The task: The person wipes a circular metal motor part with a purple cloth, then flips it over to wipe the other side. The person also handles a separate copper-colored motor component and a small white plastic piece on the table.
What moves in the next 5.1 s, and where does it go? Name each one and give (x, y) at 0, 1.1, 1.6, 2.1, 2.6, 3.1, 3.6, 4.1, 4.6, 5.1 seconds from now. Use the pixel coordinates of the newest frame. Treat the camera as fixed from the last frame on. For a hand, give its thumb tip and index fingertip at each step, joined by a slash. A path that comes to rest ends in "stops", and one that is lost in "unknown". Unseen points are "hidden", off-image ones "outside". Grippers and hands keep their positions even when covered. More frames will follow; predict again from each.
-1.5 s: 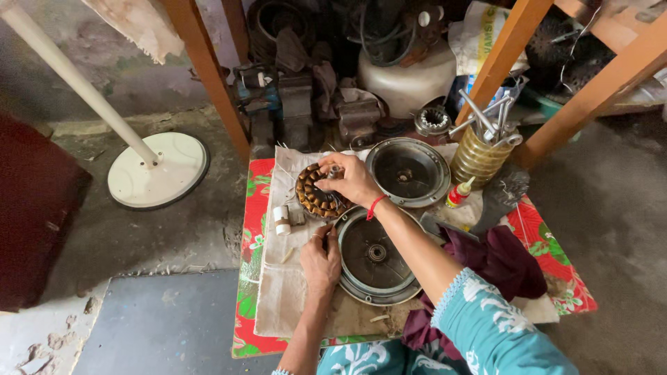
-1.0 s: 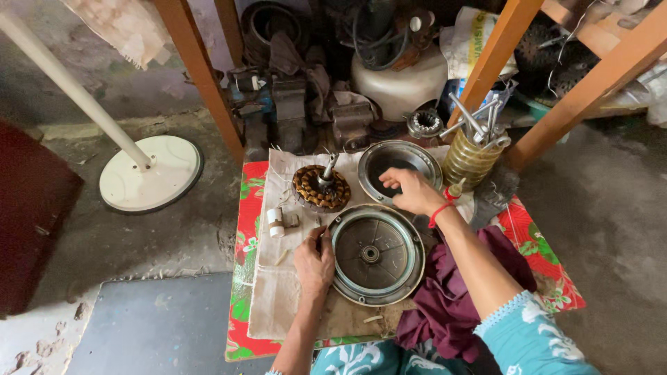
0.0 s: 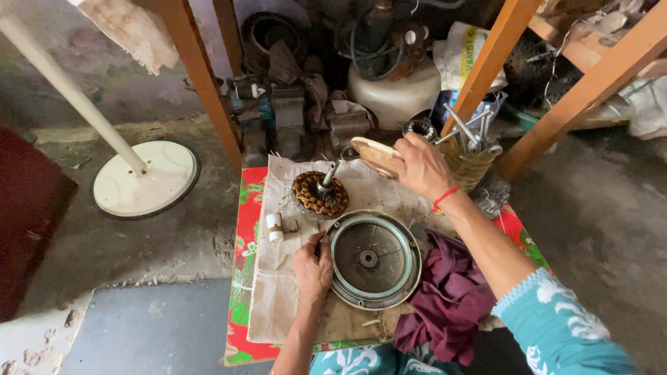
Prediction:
round brass-colored motor cover: (381, 157) (382, 242) (380, 254) (376, 254) (377, 251) (369, 258) (373, 255) (377, 253) (379, 259) (387, 250)
round motor housing with gray-green inner ring: (371, 259) (382, 279) stops
left hand: (326, 237)/(323, 232) (337, 220)/(328, 217) (330, 242)/(323, 238) (312, 230)/(323, 241) (329, 235)/(325, 229) (320, 236)/(314, 229) (317, 244)/(309, 230) (340, 214)/(343, 210) (344, 225)/(335, 211) (338, 216)/(332, 206)
right hand: (392, 159)/(400, 154) (420, 225)/(417, 222) (416, 227)/(414, 225) (416, 228)/(414, 222) (419, 228)/(414, 228) (417, 223)/(417, 237) (420, 222)/(417, 233) (422, 220)/(432, 246) (416, 226)/(424, 239) (425, 227)/(409, 211)

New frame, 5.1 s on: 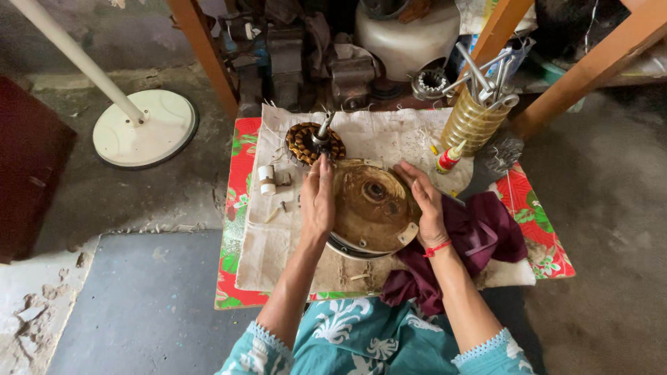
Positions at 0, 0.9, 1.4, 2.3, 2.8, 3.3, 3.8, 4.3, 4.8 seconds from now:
round brass-colored motor cover: (373, 205) (367, 211) (365, 211) (367, 210) (369, 209) (369, 207) (368, 211) (366, 211) (383, 196)
left hand: (324, 168)/(320, 157) (302, 199)/(311, 187) (316, 195)/(315, 183) (318, 192)/(316, 178) (319, 191)/(316, 177) (322, 194)/(313, 177) (318, 194)/(313, 178) (323, 186)/(321, 201) (341, 173)/(339, 180)
right hand: (416, 182)/(401, 165) (404, 163)/(394, 160) (419, 172)/(394, 167) (427, 178)/(401, 170) (429, 177)/(402, 169) (430, 173)/(403, 168) (421, 179)/(407, 175) (405, 179)/(408, 194) (420, 161)/(428, 176)

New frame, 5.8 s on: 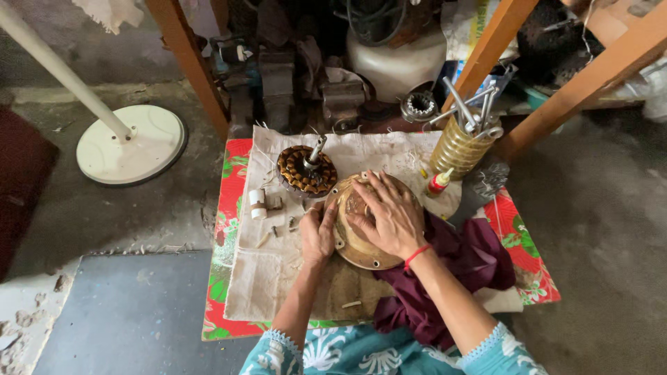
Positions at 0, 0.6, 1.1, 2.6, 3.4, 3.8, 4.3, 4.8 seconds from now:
purple cloth: (460, 267) (460, 267) (431, 287) (420, 276) (428, 273) stops
small metal screw: hidden (304, 206) (304, 206) hidden (380, 249) (415, 188) (413, 189) (412, 192)
left hand: (333, 205)/(332, 202) (332, 205)/(331, 200) (334, 200)/(332, 199) (293, 224)/(294, 220) (387, 243)/(383, 237) (333, 210)/(324, 205) (332, 208)/(325, 201) (353, 223)/(321, 194)
right hand: (350, 212)/(357, 177) (403, 236)/(401, 209) (453, 228)/(459, 229) (437, 239)/(439, 226) (388, 259)/(386, 251) (421, 187)/(421, 179) (416, 189)/(419, 185) (415, 194)/(414, 189)

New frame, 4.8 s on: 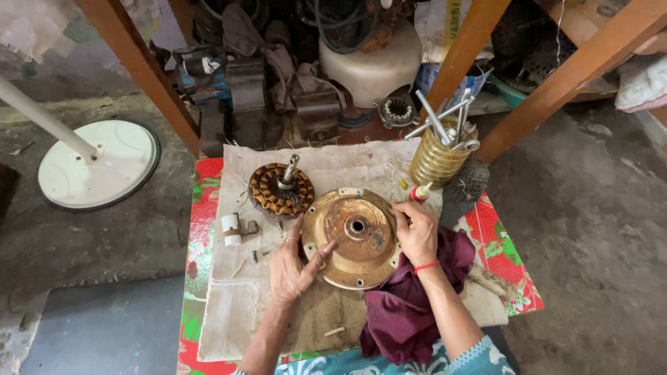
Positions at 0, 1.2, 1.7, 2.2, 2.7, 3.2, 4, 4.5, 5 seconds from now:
round brass-colored motor cover: (352, 236) (352, 237) (352, 238) (351, 243) (351, 249) stops
small metal screw: (393, 208) (394, 213) hidden hidden hidden hidden (390, 224) stops
left hand: (331, 247)/(297, 216) (318, 235)/(300, 217) (315, 237)/(297, 216) (318, 237)/(298, 229) (309, 234)/(302, 234) (312, 233)/(307, 242) (307, 232)/(313, 223) (307, 231)/(313, 225) (309, 231)/(314, 228)
right hand: (397, 211)/(395, 205) (395, 211)/(403, 217) (392, 209)/(400, 212) (399, 187)/(398, 211) (386, 187)/(393, 221) (389, 191)/(399, 219) (394, 228)/(392, 220) (396, 226)/(399, 225) (396, 226)/(402, 226)

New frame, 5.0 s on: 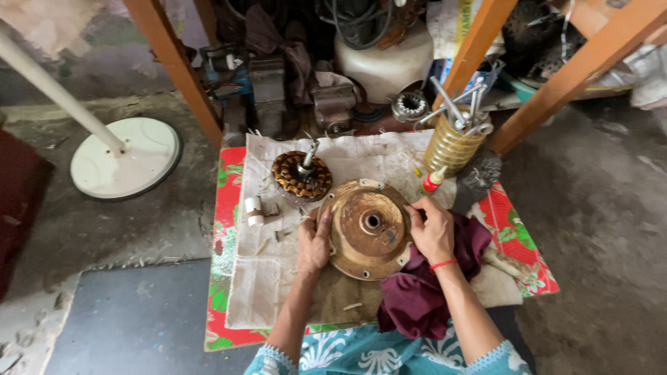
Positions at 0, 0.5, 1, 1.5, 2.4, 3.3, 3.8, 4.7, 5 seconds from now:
small metal screw: (276, 235) (276, 235) hidden hidden (331, 199) stops
left hand: (328, 211)/(332, 210) (328, 220)/(328, 212) (326, 214)/(323, 203) (328, 218)/(322, 205) (351, 227)/(332, 210) (336, 220)/(332, 204) stops
right hand: (409, 207)/(415, 207) (350, 197)/(351, 189) (257, 242)/(262, 240) (294, 202)/(291, 194) (332, 196)/(333, 192) (334, 191)/(339, 192) (337, 198)/(340, 194) stops

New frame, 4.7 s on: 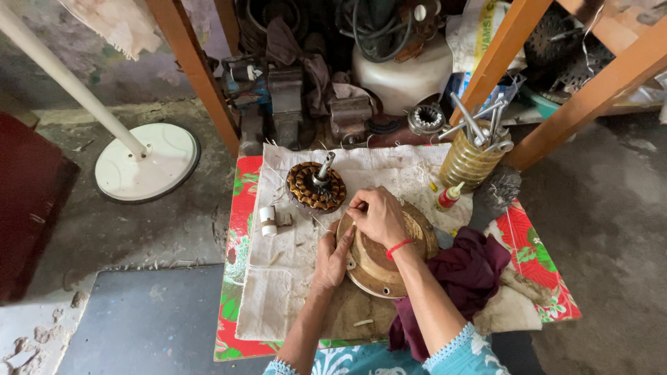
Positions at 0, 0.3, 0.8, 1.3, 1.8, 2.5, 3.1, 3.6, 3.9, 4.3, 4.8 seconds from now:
round brass-colored motor cover: (387, 247) (386, 246) (386, 247) (385, 248) (385, 248) (385, 246) (381, 233) (387, 234) stops
small metal screw: (314, 222) (314, 222) (314, 222) (314, 222) (314, 222) (314, 222) (313, 223) (312, 224) (312, 225) (348, 243) (344, 212)
left hand: (351, 230)/(348, 221) (350, 230)/(347, 218) (351, 231)/(348, 219) (349, 232)/(345, 218) (350, 232)/(346, 218) (351, 233)/(340, 216) (313, 231)/(304, 223) (309, 233)/(307, 228) (311, 229)/(309, 227) (352, 252)/(352, 247) (357, 236)/(332, 219)
right hand: (350, 210)/(354, 208) (351, 211)/(351, 205) (349, 209)/(359, 209) (350, 210)/(359, 206) (350, 204)/(356, 203) (371, 192)/(378, 204) (402, 188)/(417, 203) (418, 238)/(426, 239) (421, 233)/(426, 227) (356, 243)/(352, 238) (347, 210)/(345, 208)

